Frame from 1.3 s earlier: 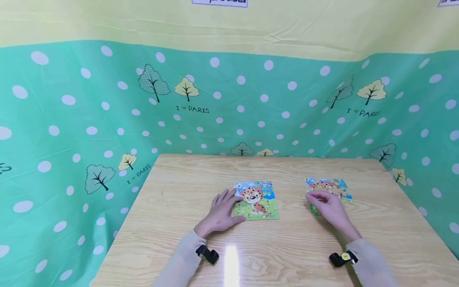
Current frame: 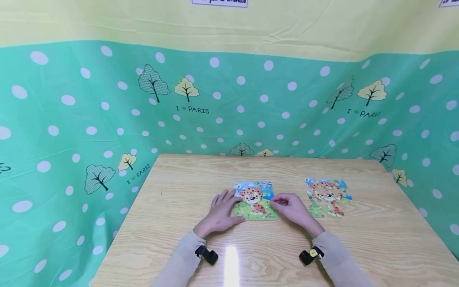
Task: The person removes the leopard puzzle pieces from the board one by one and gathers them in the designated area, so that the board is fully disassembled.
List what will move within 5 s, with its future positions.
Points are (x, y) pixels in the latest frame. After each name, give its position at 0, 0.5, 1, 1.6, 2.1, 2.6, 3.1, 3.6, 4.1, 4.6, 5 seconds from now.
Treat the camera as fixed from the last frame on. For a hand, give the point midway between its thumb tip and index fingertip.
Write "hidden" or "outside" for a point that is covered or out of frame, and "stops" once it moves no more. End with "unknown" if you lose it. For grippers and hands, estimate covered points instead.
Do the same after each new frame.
green puzzle piece with leopard tail: (270, 212) (270, 212) (269, 211) (270, 212) (270, 212) (272, 208) (281, 207) (289, 206) (294, 205) (304, 205) (312, 205)
right hand: (268, 205) (262, 209) (262, 209) (267, 203) (268, 204) (273, 201) (282, 201) (290, 200) (296, 199) (305, 197) (314, 197)

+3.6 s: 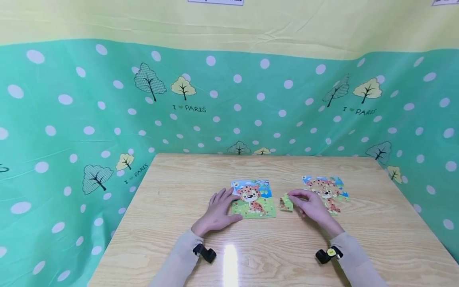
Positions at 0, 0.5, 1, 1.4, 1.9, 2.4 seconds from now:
green puzzle piece with leopard tail: (286, 203) (291, 203) (301, 202) (309, 202) (322, 204) hidden
right hand: (287, 197) (293, 196) (302, 194) (311, 194) (325, 197) unknown

